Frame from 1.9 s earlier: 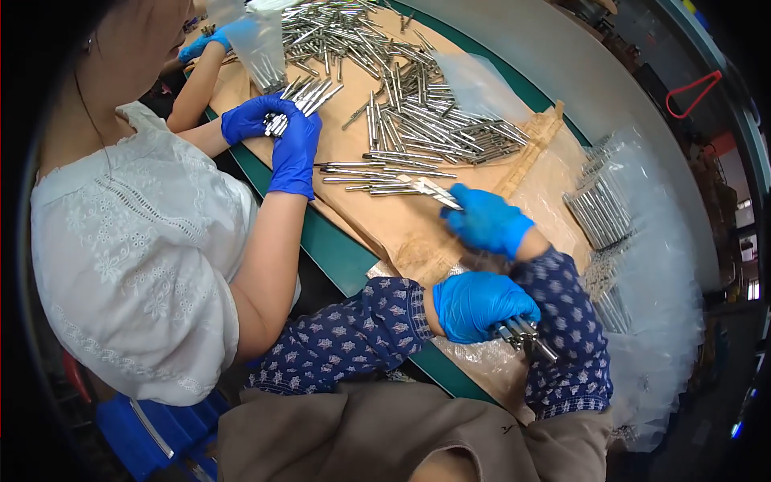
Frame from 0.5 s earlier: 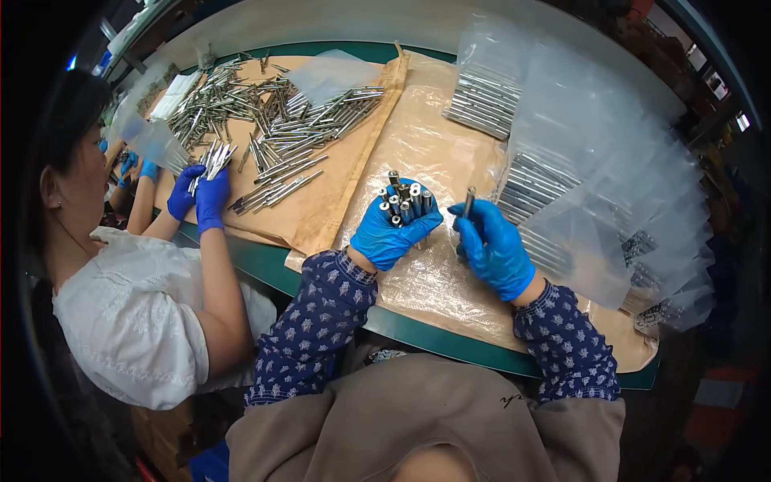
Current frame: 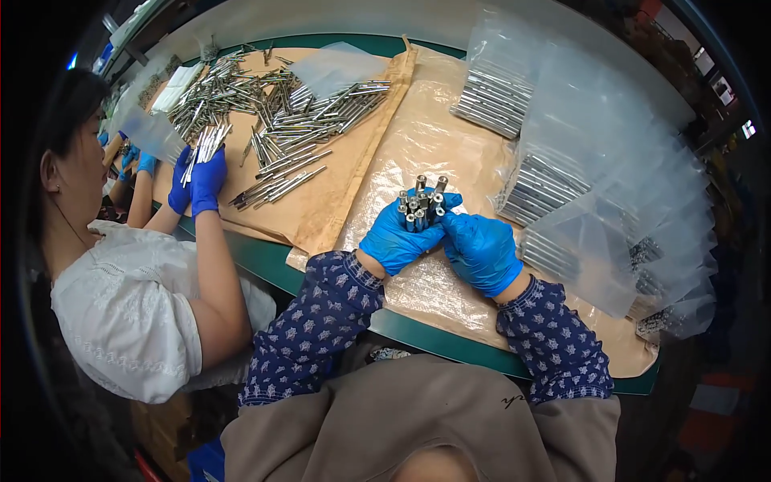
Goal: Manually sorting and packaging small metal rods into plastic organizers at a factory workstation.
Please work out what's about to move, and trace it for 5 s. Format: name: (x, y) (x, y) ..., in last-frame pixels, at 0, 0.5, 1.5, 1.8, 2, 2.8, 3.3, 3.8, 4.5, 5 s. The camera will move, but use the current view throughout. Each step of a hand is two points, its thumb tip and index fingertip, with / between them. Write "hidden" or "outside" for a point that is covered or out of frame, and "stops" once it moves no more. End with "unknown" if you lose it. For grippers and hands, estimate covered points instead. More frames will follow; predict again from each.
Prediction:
bundle of metal rods: (423, 206) (448, 234) (444, 235) (443, 227) (442, 233) (441, 217) (447, 215) (444, 213) (447, 224) (458, 245)
left hand: (446, 225)/(447, 196) (444, 262)/(455, 230) (467, 240)/(481, 214) (470, 235)/(484, 203) (467, 235)/(476, 197) (465, 228)/(473, 174) (468, 221)/(471, 184) (469, 218)/(479, 187) (472, 254)/(483, 209) (478, 262)/(482, 228)
right hand: (450, 236)/(439, 210) (409, 260)/(400, 221) (417, 254)/(414, 213) (418, 250)/(417, 209) (411, 254)/(410, 217) (418, 245)/(413, 206) (415, 239)/(419, 205) (425, 217)/(426, 193) (426, 243)/(426, 208) (433, 282)/(429, 241)

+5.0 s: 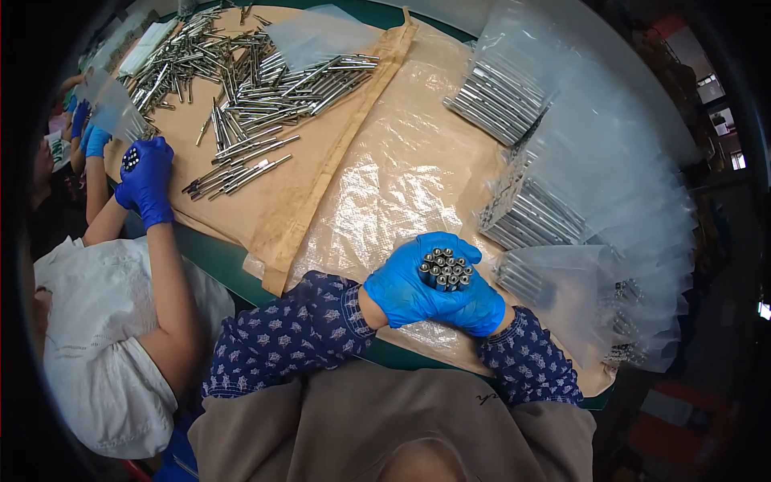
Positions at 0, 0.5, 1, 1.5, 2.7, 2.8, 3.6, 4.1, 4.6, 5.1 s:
bundle of metal rods: (445, 271) (449, 278) (452, 279) (451, 285) (458, 289) (459, 290) (471, 306) (469, 299) (441, 315) (441, 249)
left hand: (468, 297)/(474, 256) (472, 309)/(472, 257) (475, 309)/(467, 254) (469, 304)/(468, 261) (479, 316)/(472, 261) (480, 316)/(472, 262) (486, 325)/(494, 284) (483, 324)/(489, 284) (426, 300)/(475, 278) (446, 279)/(454, 252)
right hand: (414, 307)/(410, 257) (424, 318)/(409, 269) (424, 314)/(412, 279) (436, 325)/(412, 275) (443, 333)/(419, 294) (444, 333)/(420, 295) (445, 308)/(430, 283) (450, 315)/(430, 289) (428, 319)/(411, 306) (472, 300)/(478, 227)

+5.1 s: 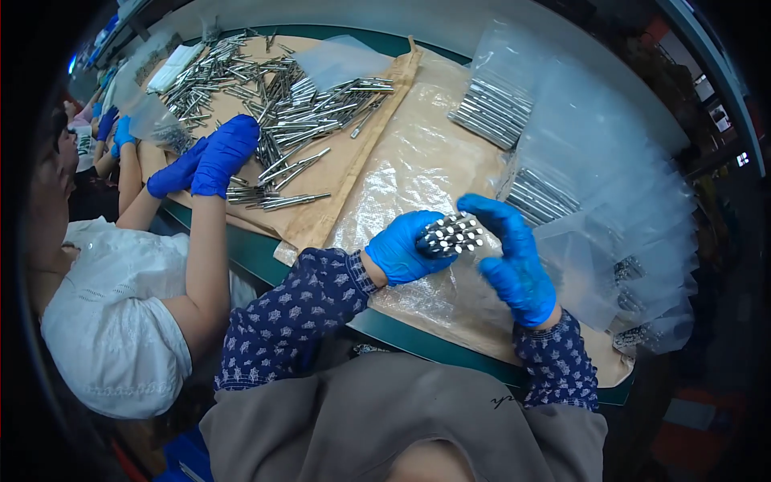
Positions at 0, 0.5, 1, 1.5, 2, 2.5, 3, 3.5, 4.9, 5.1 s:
bundle of metal rods: (449, 236) (441, 246) (446, 248) (425, 233) (402, 204) (400, 206) (395, 204) (386, 210) (366, 201) (367, 202)
small bunch of metal rods: hidden hidden hidden (472, 242) (489, 231) (480, 228) (472, 225) (469, 232) (467, 241) (464, 243)
left hand: (455, 263)/(462, 238) (444, 272)/(459, 231) (446, 279)/(463, 234) (449, 256)/(456, 236) (422, 199)/(430, 185) (405, 186)/(425, 170) (396, 185)/(419, 164) (397, 212)/(406, 170) (332, 192)/(380, 159) unknown
right hand: (475, 260)/(476, 202) (414, 262)/(418, 220) (418, 269)/(420, 231) (440, 244)/(429, 218) (460, 219)/(452, 198) (453, 224)/(449, 200) (457, 220)/(443, 199) (459, 221)/(440, 200) (516, 202)/(436, 196) (529, 215)/(445, 206)

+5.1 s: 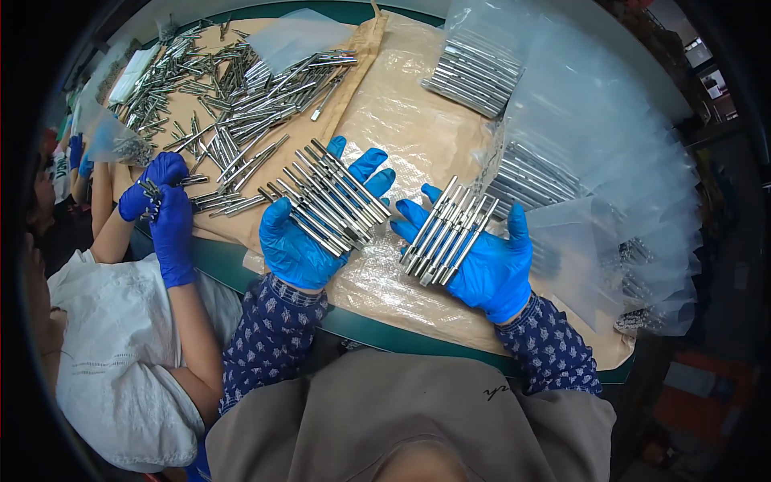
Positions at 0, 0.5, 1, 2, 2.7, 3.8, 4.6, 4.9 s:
bundle of metal rods: (330, 199) (333, 202) (359, 248) (349, 245) (338, 224) (351, 232) (358, 232) (344, 248)
small bunch of metal rods: (449, 234) (465, 244) (478, 252) (479, 250) (475, 249) (472, 250) (473, 251) (479, 247)
right hand: (524, 200)/(425, 190) (520, 195)/(421, 191) (518, 206)/(429, 210) (533, 208)/(438, 201) (531, 209)/(441, 198) (527, 210)/(439, 199) (529, 213)/(440, 200) (553, 224)/(457, 194)

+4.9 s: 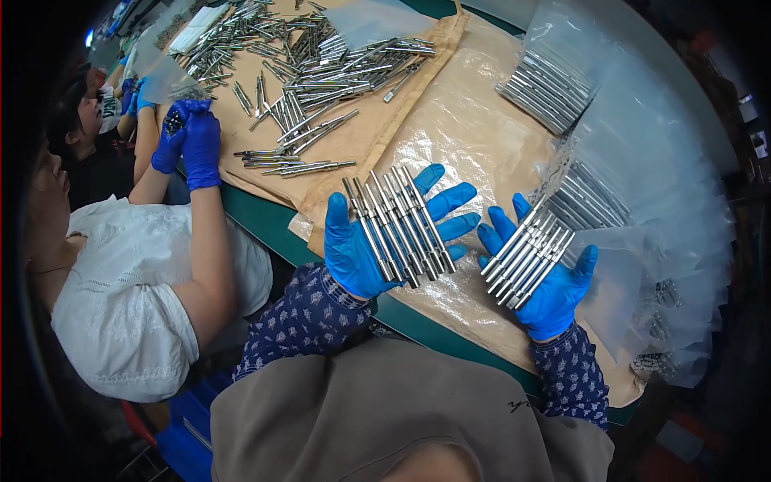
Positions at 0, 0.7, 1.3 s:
small bunch of metal rods: (528, 257) (522, 251) (546, 241)
left hand: (328, 186)/(443, 168) (313, 192)/(430, 167) (360, 176)/(446, 172)
right hand: (602, 247)/(515, 200) (591, 239)/(509, 200) (537, 231)/(529, 211)

